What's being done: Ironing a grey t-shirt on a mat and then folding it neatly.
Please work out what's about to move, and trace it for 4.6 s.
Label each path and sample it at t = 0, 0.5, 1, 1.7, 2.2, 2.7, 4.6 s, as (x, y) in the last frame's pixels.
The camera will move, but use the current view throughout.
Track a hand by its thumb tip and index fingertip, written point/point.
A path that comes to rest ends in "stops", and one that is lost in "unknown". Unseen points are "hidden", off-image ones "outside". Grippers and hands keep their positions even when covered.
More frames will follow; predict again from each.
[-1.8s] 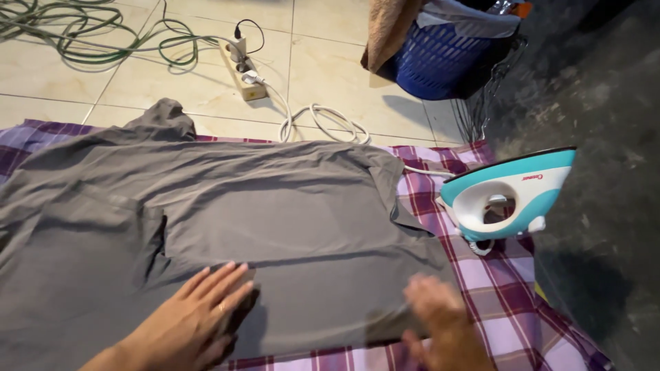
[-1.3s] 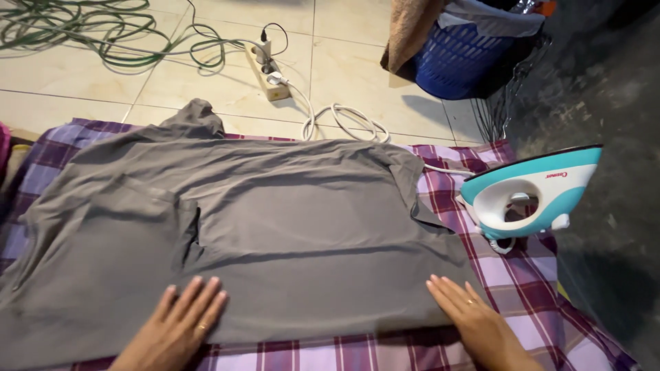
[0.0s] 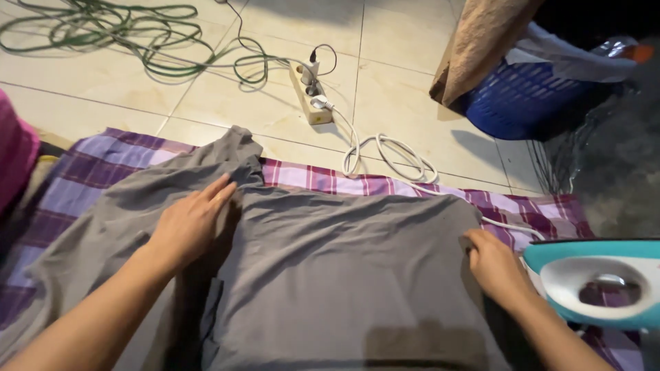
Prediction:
grey t-shirt: (273, 299) (274, 281) (270, 286) (281, 278) (277, 279) (287, 280) (270, 279)
teal and white iron: (603, 280) (603, 280) (603, 280) (603, 280) (603, 280) (603, 280) (494, 205)
left hand: (207, 217)/(230, 183) (233, 163)/(236, 157) (315, 228)/(318, 209) (313, 189)/(313, 181) (315, 189)/(309, 186) (322, 187)/(324, 170) (277, 180)/(269, 180)
right hand: (473, 251)/(465, 236) (413, 226)/(428, 199) (393, 234)/(394, 206) (460, 194)/(462, 172) (462, 202)/(467, 196) (448, 195)/(452, 181) (509, 210)/(521, 190)

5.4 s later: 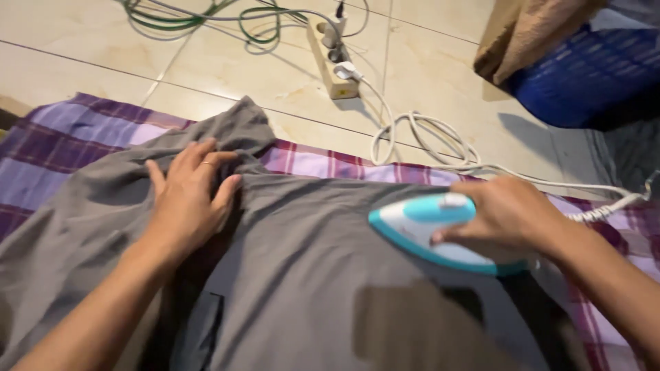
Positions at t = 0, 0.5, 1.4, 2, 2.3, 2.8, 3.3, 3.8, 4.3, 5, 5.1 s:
grey t-shirt: (273, 294) (267, 298) (255, 319) (275, 322) (290, 324) (290, 324) (290, 324) (290, 324) (290, 324) (281, 294) (279, 293)
teal and white iron: (454, 235) (391, 239) (256, 262) (377, 251) (507, 259) (610, 295) outside outside outside stops
left hand: (238, 181)/(230, 159) (183, 163)/(178, 152) (152, 184)/(146, 163) (257, 265)/(254, 216) (317, 286)/(302, 220) (316, 286)/(299, 220) (315, 288)/(298, 223) (284, 229)/(281, 208) (173, 174)/(160, 127) (173, 158)/(155, 142) (163, 140)/(149, 134)
right hand: (431, 243)/(452, 207) (354, 241)/(378, 198) (223, 277)/(253, 226) (337, 253)/(360, 210) (473, 249)/(507, 211) (588, 272)/(617, 248) outside outside (655, 328)/outside (482, 230)/(486, 187) (489, 233)/(498, 203)

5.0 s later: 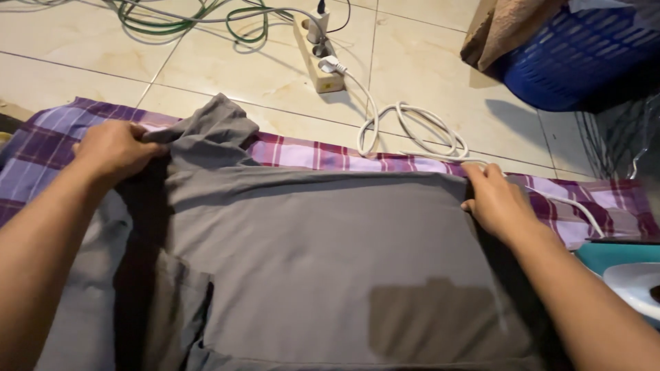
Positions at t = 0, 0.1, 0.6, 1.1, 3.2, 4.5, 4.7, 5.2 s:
grey t-shirt: (273, 278) (271, 276) (264, 321) (281, 342) (289, 364) (274, 369) (273, 352) (262, 344)
left hand: (163, 152)/(146, 138) (152, 135)/(139, 130) outside/(8, 194) (18, 279)/(26, 264) (25, 247)/(54, 254) (51, 236)/(4, 201) (152, 282)/(155, 243) outside/(415, 370)
right hand: (464, 209)/(467, 167) (470, 211)/(478, 182) (582, 302)/(595, 279) (589, 354)/(597, 336) unknown

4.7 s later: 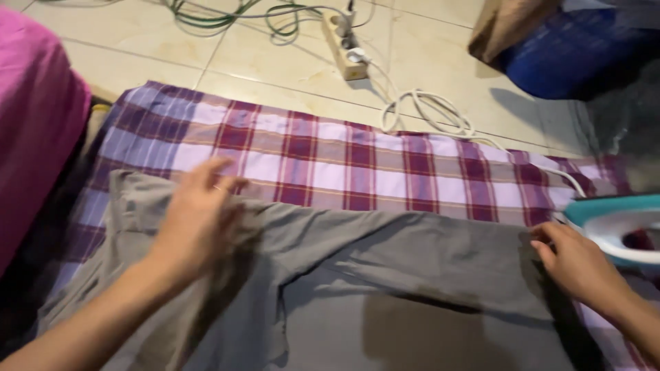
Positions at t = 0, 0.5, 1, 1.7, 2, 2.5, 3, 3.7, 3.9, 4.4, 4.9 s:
grey t-shirt: (304, 299) (308, 290) (304, 289) (305, 292) (302, 292) (329, 313) (311, 314) (312, 310) (305, 311) (296, 309) (302, 312)
left hand: (235, 212)/(239, 181) (412, 311)/(429, 286) (491, 304)/(505, 276) (552, 290)/(562, 256) (535, 310)/(551, 270) (434, 276)/(443, 251) (156, 226)/(149, 193) (86, 181)/(108, 168) (53, 196)/(85, 171) (101, 197)/(83, 179) (93, 177)/(75, 183)
right hand: (535, 245)/(536, 235) (568, 278)/(562, 273) (566, 286)/(557, 282) (508, 282)/(502, 268) (553, 279)/(551, 250) (483, 288)/(474, 263) (411, 269)/(405, 246) (268, 341)/(233, 321) (224, 370)/(190, 361) (198, 357)/(186, 348) outside

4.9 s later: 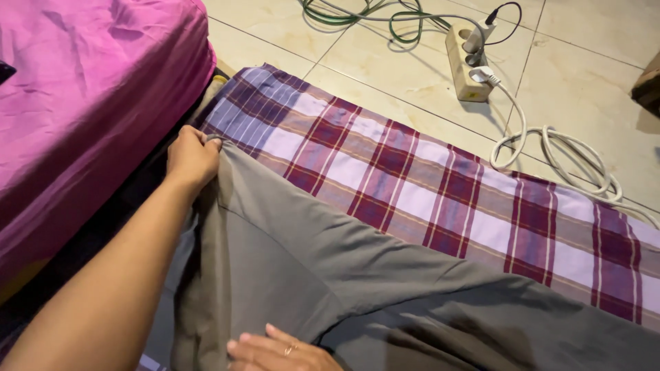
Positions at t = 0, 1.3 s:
left hand: (218, 141)/(204, 142) (394, 236)/(385, 231)
right hand: outside/(246, 359) (398, 297)/(404, 291)

